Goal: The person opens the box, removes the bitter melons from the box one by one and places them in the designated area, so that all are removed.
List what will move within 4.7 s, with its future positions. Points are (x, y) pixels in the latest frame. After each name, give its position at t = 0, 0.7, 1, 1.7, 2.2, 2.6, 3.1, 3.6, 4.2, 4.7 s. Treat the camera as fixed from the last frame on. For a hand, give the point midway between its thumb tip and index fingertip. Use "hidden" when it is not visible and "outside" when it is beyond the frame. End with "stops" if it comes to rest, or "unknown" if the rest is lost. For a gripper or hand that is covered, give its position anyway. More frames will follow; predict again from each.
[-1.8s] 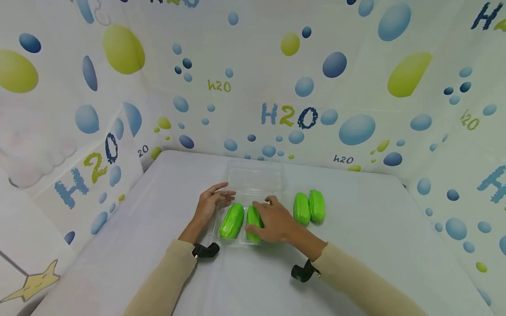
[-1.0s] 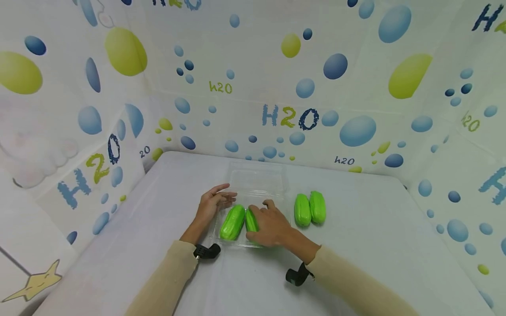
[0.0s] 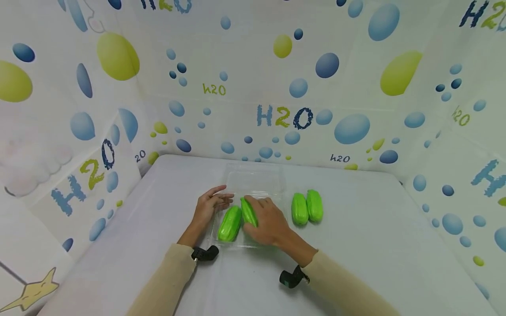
green bitter melon: (251, 214) (251, 211) (253, 209) (259, 204) (271, 200) (276, 197) (289, 190) (303, 186) (322, 187) (328, 191)
right hand: (240, 209) (242, 206) (242, 204) (250, 200) (263, 194) (268, 192) (282, 185) (297, 179) (317, 180) (323, 182)

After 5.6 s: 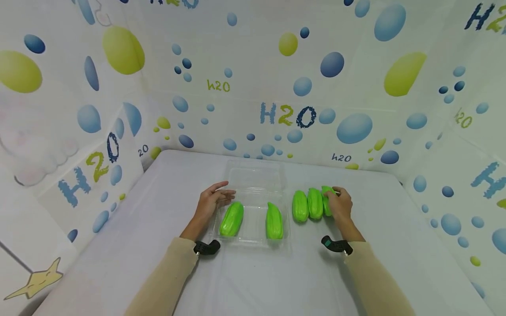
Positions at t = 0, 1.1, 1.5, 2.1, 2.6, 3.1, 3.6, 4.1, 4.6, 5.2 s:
right hand: (324, 190) (322, 193) (323, 193) (326, 189) (328, 184) (321, 178) (306, 174) (293, 177) (279, 183) (266, 192)

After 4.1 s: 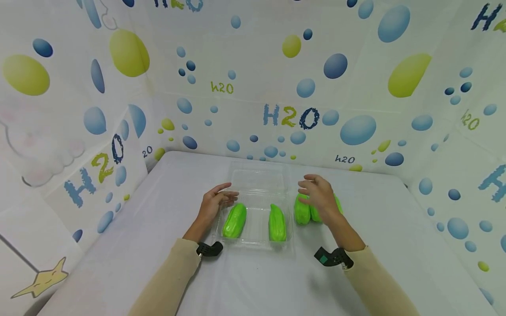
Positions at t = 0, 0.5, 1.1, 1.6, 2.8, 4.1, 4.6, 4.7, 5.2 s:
green bitter melon: (277, 223) (277, 223) (277, 223) (275, 225) (266, 225) (262, 214) (269, 204) stops
right hand: (296, 178) (282, 184) (268, 194) (266, 199) (253, 223) (252, 206) (259, 197) (260, 196) (262, 196)

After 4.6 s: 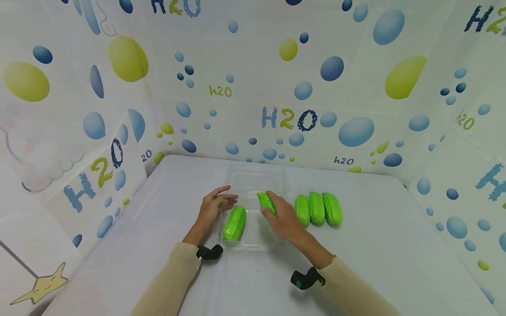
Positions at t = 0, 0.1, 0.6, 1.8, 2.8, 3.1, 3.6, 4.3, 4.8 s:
green bitter melon: (268, 206) (270, 206) (272, 205) (289, 196) (306, 195) (315, 194) (330, 192) (347, 192) (351, 195)
right hand: (258, 199) (259, 198) (262, 197) (281, 189) (298, 188) (307, 187) (323, 185) (339, 184) (345, 186)

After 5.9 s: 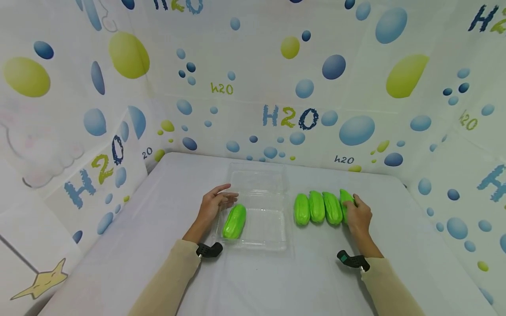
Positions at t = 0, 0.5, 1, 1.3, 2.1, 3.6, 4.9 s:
right hand: (345, 197) (339, 197) (339, 196) (342, 196) (340, 187) (248, 193) (224, 217)

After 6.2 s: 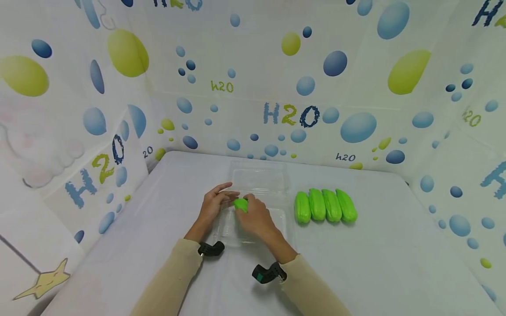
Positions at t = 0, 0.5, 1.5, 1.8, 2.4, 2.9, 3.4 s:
green bitter melon: (244, 209) (252, 202) (277, 189) (282, 188) (313, 184) (325, 187) (338, 187)
right hand: (235, 204) (243, 196) (270, 183) (275, 182) (305, 178) (319, 181) (332, 182)

